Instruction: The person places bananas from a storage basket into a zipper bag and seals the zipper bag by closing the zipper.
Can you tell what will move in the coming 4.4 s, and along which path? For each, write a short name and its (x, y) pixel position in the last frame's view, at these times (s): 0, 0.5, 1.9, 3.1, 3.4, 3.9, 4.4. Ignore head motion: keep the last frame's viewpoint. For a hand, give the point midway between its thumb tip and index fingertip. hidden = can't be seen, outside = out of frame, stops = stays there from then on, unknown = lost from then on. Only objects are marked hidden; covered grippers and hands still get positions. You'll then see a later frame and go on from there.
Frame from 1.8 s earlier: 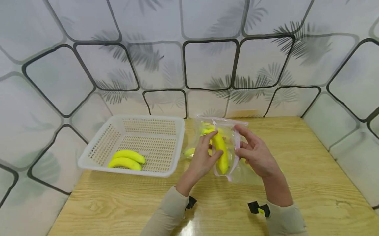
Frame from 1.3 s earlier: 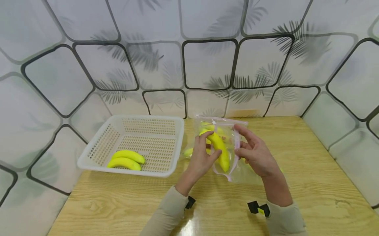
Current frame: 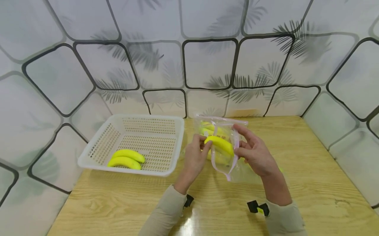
yellow banana: (221, 144) (225, 147) (250, 165) stops
left hand: (209, 141) (213, 143) (219, 146) (190, 123) (166, 110) (150, 136) (144, 147)
right hand: (234, 137) (234, 136) (241, 134) (246, 133) stops

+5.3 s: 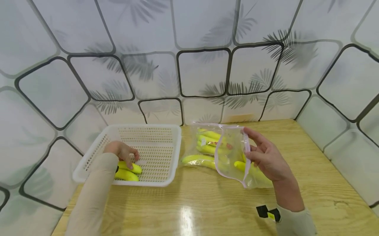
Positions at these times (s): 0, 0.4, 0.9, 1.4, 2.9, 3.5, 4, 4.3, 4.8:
yellow banana: (130, 167) (130, 163) (129, 159) (133, 161) (143, 146) (157, 143) (170, 143) (187, 159) (202, 167)
left hand: (135, 165) (130, 164) (134, 155) (134, 160) (145, 141) (155, 133) (165, 131) (180, 142) (202, 158)

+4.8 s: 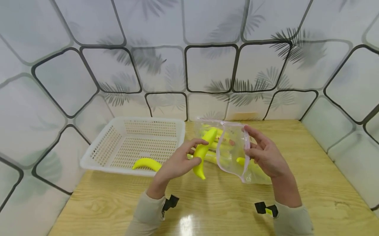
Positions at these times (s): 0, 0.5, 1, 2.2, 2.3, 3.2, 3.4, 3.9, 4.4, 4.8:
clear zipper bag with pink seal: (240, 155) (240, 156) (240, 156) (241, 158) (242, 159) (241, 154) (240, 155) (240, 155) (240, 155) (256, 149)
yellow banana: (203, 151) (212, 159) (215, 157) (224, 155) (224, 157) (229, 165) (226, 167) (229, 165) (234, 166) (245, 161)
left hand: (204, 151) (214, 159) (215, 156) (219, 158) (220, 159) (222, 164) (222, 165) (220, 158) (218, 156) (228, 154)
right hand: (243, 137) (244, 138) (244, 137) (243, 136) (244, 136) (243, 136) (243, 136) (242, 137) (244, 136) (266, 129)

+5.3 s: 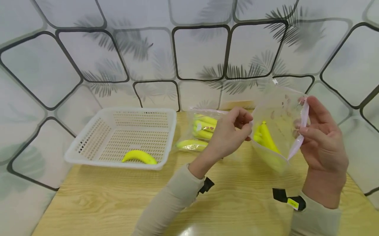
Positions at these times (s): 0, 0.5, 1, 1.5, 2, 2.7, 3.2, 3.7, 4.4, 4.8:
clear zipper bag with pink seal: (277, 130) (267, 142) (251, 143) (245, 144) (243, 145) (243, 145) (241, 145) (240, 145) stops
yellow banana: (140, 155) (140, 155) (140, 155) (140, 155) (140, 155) (140, 155) (139, 157) (141, 147) (148, 139) (147, 139)
left hand: (251, 123) (235, 139) (216, 140) (186, 125) (156, 135) (143, 156) (138, 162) (142, 155) (150, 143) (148, 142)
right hand: (302, 111) (278, 115) (258, 118) (252, 120) (251, 121) (250, 121) (248, 121) (247, 121) (245, 122) (244, 123)

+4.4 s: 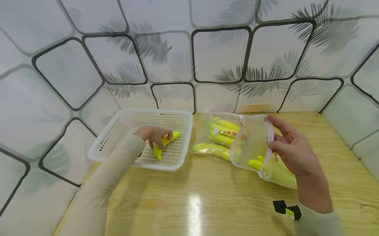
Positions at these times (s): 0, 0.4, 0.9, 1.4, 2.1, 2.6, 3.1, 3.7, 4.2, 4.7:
yellow banana: (165, 142) (163, 141) (164, 128) (174, 108) (213, 144) (218, 137) (232, 143) (235, 144) (240, 146) (243, 153)
left hand: (166, 145) (164, 143) (164, 130) (171, 110) (209, 146) (216, 139) (226, 150) (226, 144) (229, 150) (237, 154)

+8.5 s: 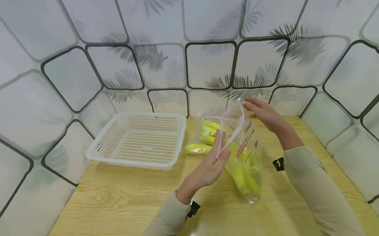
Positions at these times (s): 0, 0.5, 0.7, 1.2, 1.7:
clear zipper bag with pink seal: (242, 153) (234, 151) (230, 149) (227, 149) (228, 151)
left hand: (223, 137) (206, 134) (200, 128) (194, 118) (242, 115)
right hand: (245, 101) (257, 106) (265, 109) (271, 120) (271, 123)

